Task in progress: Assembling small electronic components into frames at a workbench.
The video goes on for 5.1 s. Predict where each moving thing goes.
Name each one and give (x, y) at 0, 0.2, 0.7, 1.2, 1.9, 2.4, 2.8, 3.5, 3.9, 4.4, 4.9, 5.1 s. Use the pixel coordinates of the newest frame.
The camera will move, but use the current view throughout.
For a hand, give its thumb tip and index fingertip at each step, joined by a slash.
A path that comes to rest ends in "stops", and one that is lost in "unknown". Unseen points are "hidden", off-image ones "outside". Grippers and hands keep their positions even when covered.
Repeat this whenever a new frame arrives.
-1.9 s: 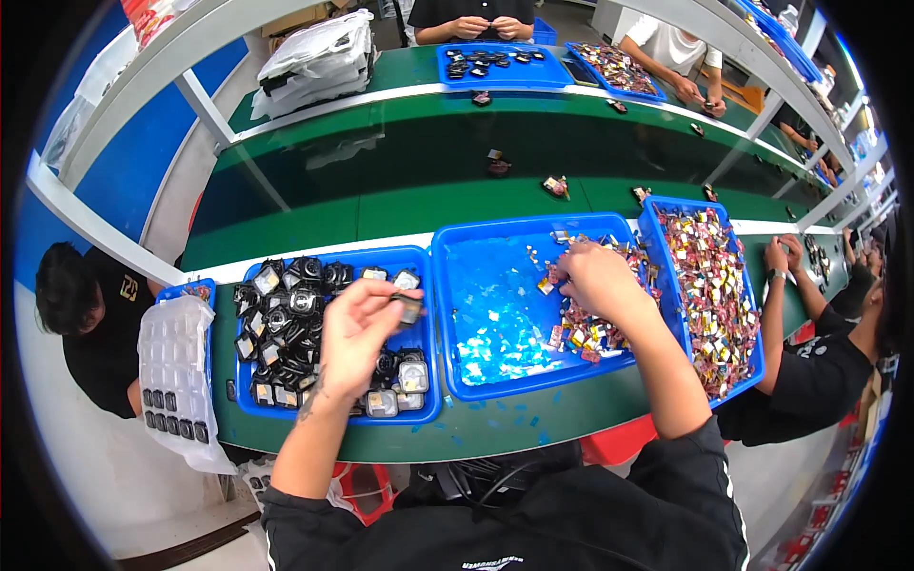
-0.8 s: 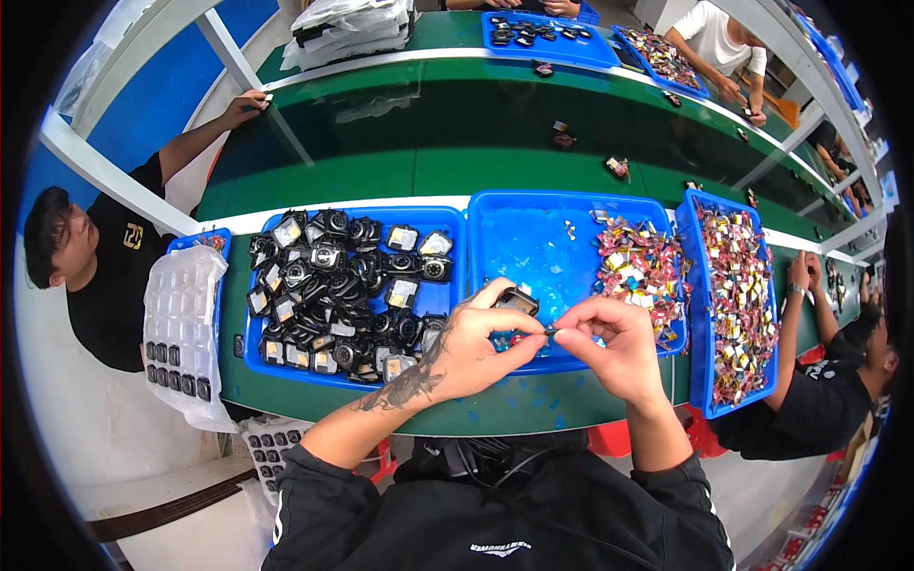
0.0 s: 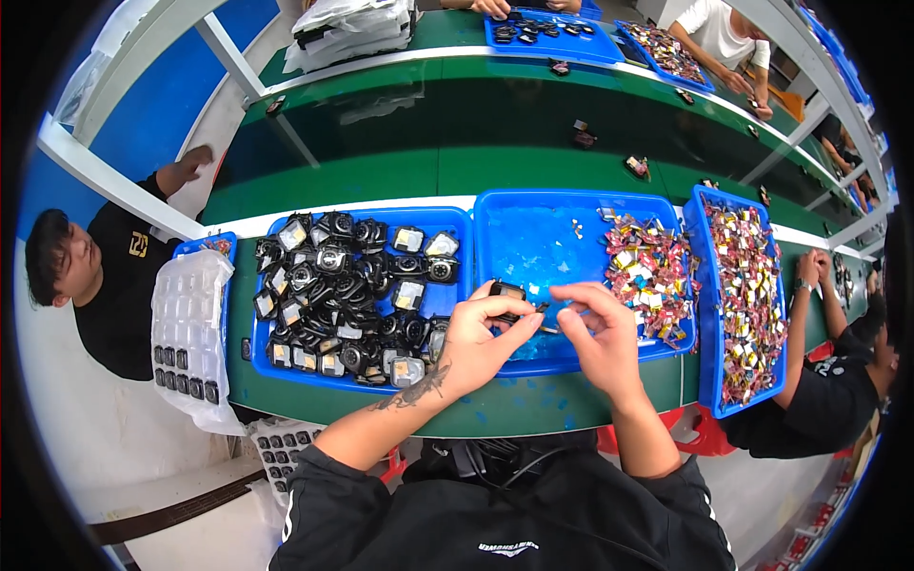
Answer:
black watch case: (507, 294) (516, 291) (529, 292) (528, 296) (529, 296) (531, 312) (537, 316) (530, 315) (534, 306) (555, 165) (595, 169) (595, 169)
red circuit board with battery: (526, 324) (545, 315) (528, 330) (527, 337) (539, 328) (553, 334) (551, 332) (535, 324) (547, 309) (543, 164) (588, 164) (588, 164)
left hand: (536, 320)/(537, 316) (527, 314)/(541, 284) (525, 310)/(534, 274) (524, 318)/(536, 281) (509, 306)/(517, 259) (527, 329)/(549, 311) (537, 343)/(552, 322) (532, 331)/(543, 293) (532, 319)/(536, 265) (413, 295)/(402, 277) (507, 281)/(509, 264) (495, 271)/(514, 272)
right hand: (554, 315)/(555, 291) (557, 309)/(558, 297) (539, 310)/(544, 303) (535, 314)/(542, 309) (554, 339)/(561, 324) (558, 328)/(560, 322) (552, 336)/(561, 317) (539, 323)/(555, 295) (550, 314)/(566, 276) (547, 166)/(562, 146) (518, 282)/(505, 280) (557, 272)/(567, 259)

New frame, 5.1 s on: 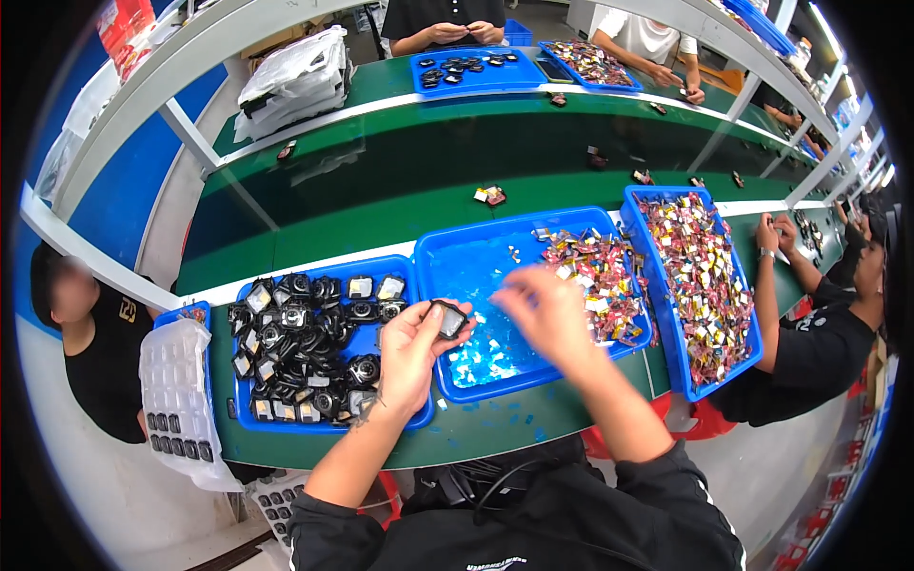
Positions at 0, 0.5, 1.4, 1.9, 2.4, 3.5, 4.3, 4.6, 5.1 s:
black watch case: (448, 320) (429, 312) (467, 348) (466, 347) (472, 354) (478, 364) (468, 355) (476, 356) (476, 330)
red circuit board with battery: hidden (520, 299) (502, 350) (500, 348) (503, 355) (509, 368) (499, 356) (507, 360) (503, 347)
left hand: (439, 307)/(458, 305) (466, 339)/(465, 307) (499, 365)/(498, 357) (495, 363)/(495, 354) (502, 370)/(501, 360) (504, 379)/(504, 370) (498, 371)/(498, 362) (492, 365)/(498, 345) (469, 343)/(469, 310)
right hand: (500, 298)/(508, 285) (540, 295)/(540, 302) (501, 347)/(509, 340) (508, 343)/(507, 337) (509, 352)/(517, 344) (514, 359)/(506, 343) (526, 332)/(514, 311) (512, 362)/(507, 350) (511, 347)/(511, 337)

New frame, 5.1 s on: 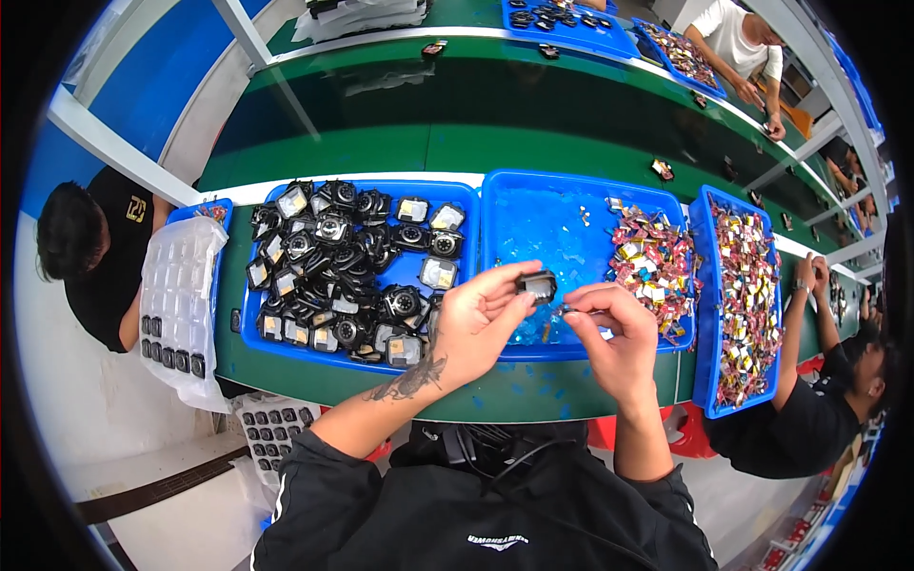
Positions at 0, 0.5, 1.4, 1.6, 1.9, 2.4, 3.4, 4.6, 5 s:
black watch case: (537, 287) (538, 298) (545, 297) (546, 300) (564, 318) (575, 306) (558, 348) (566, 313) (547, 310)
red circuit board with battery: (561, 313) (534, 325) (541, 322) (541, 325) (554, 345) (575, 326) (573, 323) (580, 306) (564, 309)
left hand: (527, 299)/(533, 263) (544, 319)/(553, 280) (541, 314)/(553, 279) (540, 315)/(552, 280) (539, 317)/(556, 285) (533, 299)/(542, 257) (548, 342)/(552, 339) (543, 331)/(549, 278) (545, 327)/(537, 266)
right hand: (569, 314)/(573, 303) (557, 315)/(558, 300) (556, 309)/(559, 302) (555, 309)/(558, 301) (552, 310)/(590, 305) (559, 327)/(571, 308) (574, 333)/(576, 320) (557, 325)/(583, 319) (554, 328)/(575, 298)

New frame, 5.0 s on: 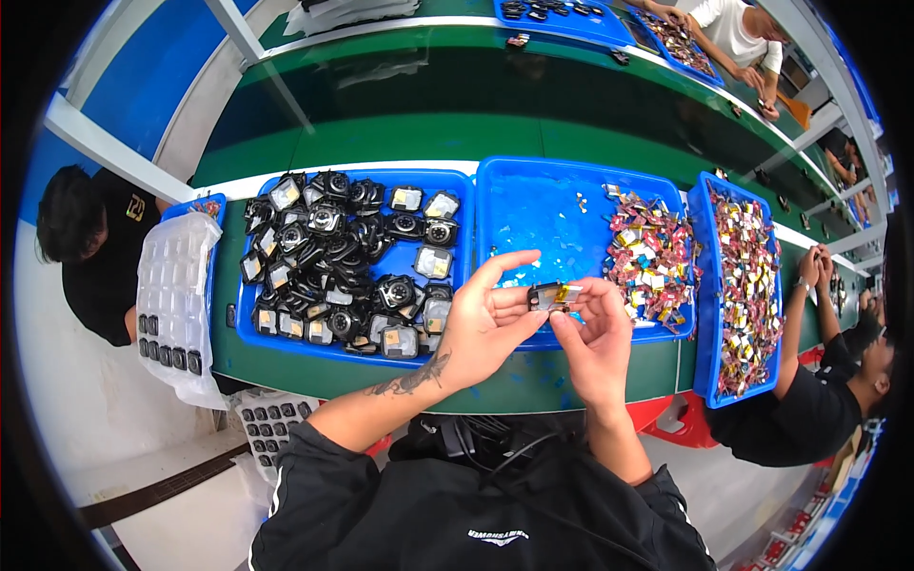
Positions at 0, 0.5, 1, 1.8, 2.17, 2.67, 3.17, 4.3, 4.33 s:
black watch case: (544, 297) (532, 167) (591, 125) stops
red circuit board with battery: (563, 295) (545, 153) (614, 132) stops
black watch case: (433, 261) (443, 247) (454, 231) (516, 258) (511, 261) (511, 268) (509, 269) (543, 261) (543, 262)
red circuit board with battery: hidden hidden hidden (567, 280) (554, 279) (548, 316) (546, 314) (539, 306) (539, 307)
left hand: (543, 315)/(534, 253) (454, 256)/(446, 232) (454, 229)/(454, 223) (553, 302)/(559, 262) (543, 303)/(550, 274) (543, 311)/(541, 298) (546, 307)/(541, 294) (530, 280)/(550, 243) (530, 280)/(550, 243)
right hand: (553, 316)/(574, 286) (563, 178)/(572, 147) (617, 133)/(619, 132) (575, 274)/(561, 259) (557, 281)/(550, 276) (550, 303)/(556, 296) (559, 267)/(563, 253) (541, 280)/(545, 272) (540, 279)/(544, 271)

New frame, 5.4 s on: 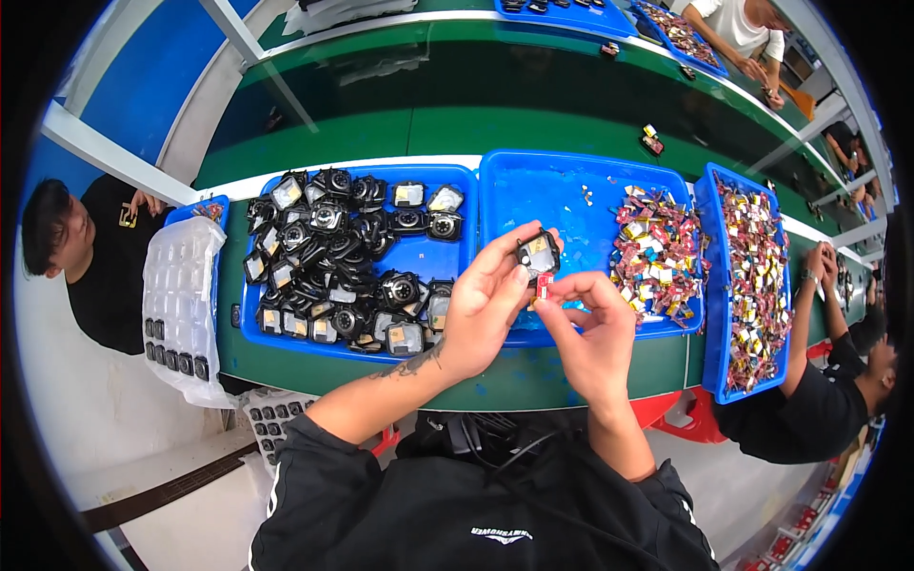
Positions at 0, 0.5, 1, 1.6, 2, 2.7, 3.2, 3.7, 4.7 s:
black watch case: (538, 254) (520, 262) (527, 283) (535, 268) (539, 277) (570, 130) (636, 133) stops
red circuit board with battery: (543, 288) (550, 288) (546, 291) (544, 287) (547, 298) (556, 123) (626, 125) stops
black watch case: (398, 288) (398, 288) (398, 288) (398, 288) (398, 288) (457, 251) (506, 220) (521, 232) (524, 266)
red circuit board with battery: hidden hidden hidden hidden hidden hidden hidden (576, 268) (561, 299)
left hand: (523, 268)/(529, 222) (541, 298)/(557, 266) (545, 309)/(556, 301) (539, 304)/(560, 267) (540, 306)/(557, 259) (396, 301)/(410, 273) (499, 220)/(516, 209) (552, 283)/(569, 240) (547, 303)/(547, 289)
right hand: (538, 304)/(551, 290) (575, 306)/(579, 290) (572, 308)/(581, 295) (558, 303)/(583, 267) (551, 305)/(571, 259) (550, 142)/(567, 126) (624, 211)/(618, 205) (607, 269)/(623, 213) (561, 295)/(559, 297)

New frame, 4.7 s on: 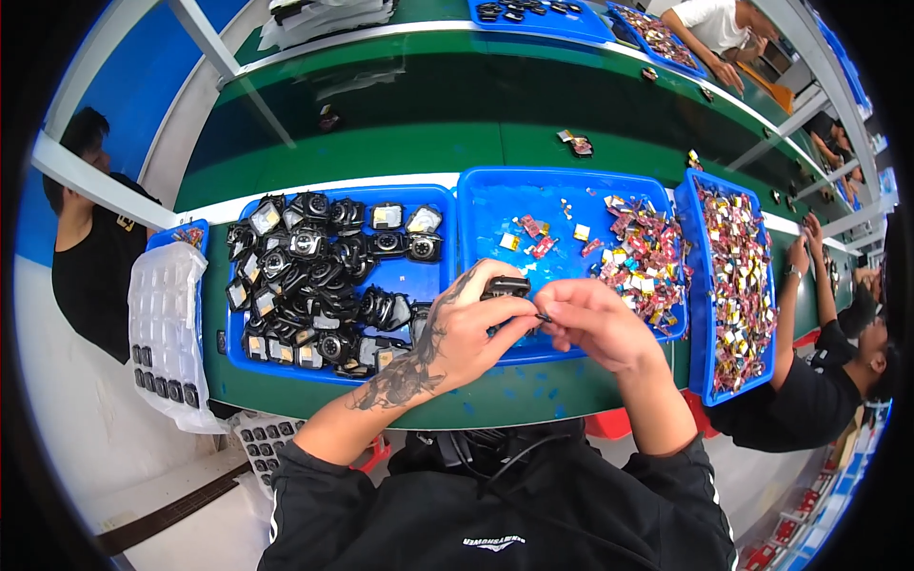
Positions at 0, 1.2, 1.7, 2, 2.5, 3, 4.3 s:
black watch case: (506, 288) (496, 272) (520, 281) (520, 280) (524, 289) (520, 290) (524, 309)
red circuit board with battery: (544, 317) (529, 296) (525, 305) (524, 311) (522, 327) (539, 323) (541, 307)
left hand: (530, 321)/(530, 308) (515, 298)/(523, 265) (513, 307)/(516, 250) (514, 309)/(523, 257) (512, 316)/(526, 269) (507, 320)/(537, 301) (525, 331)/(532, 277)
right hand: (544, 313)/(542, 315) (549, 290)/(551, 278) (526, 300)/(531, 290) (523, 299)/(528, 290) (525, 293)/(554, 296) (548, 327)/(555, 301) (543, 322)/(558, 287)

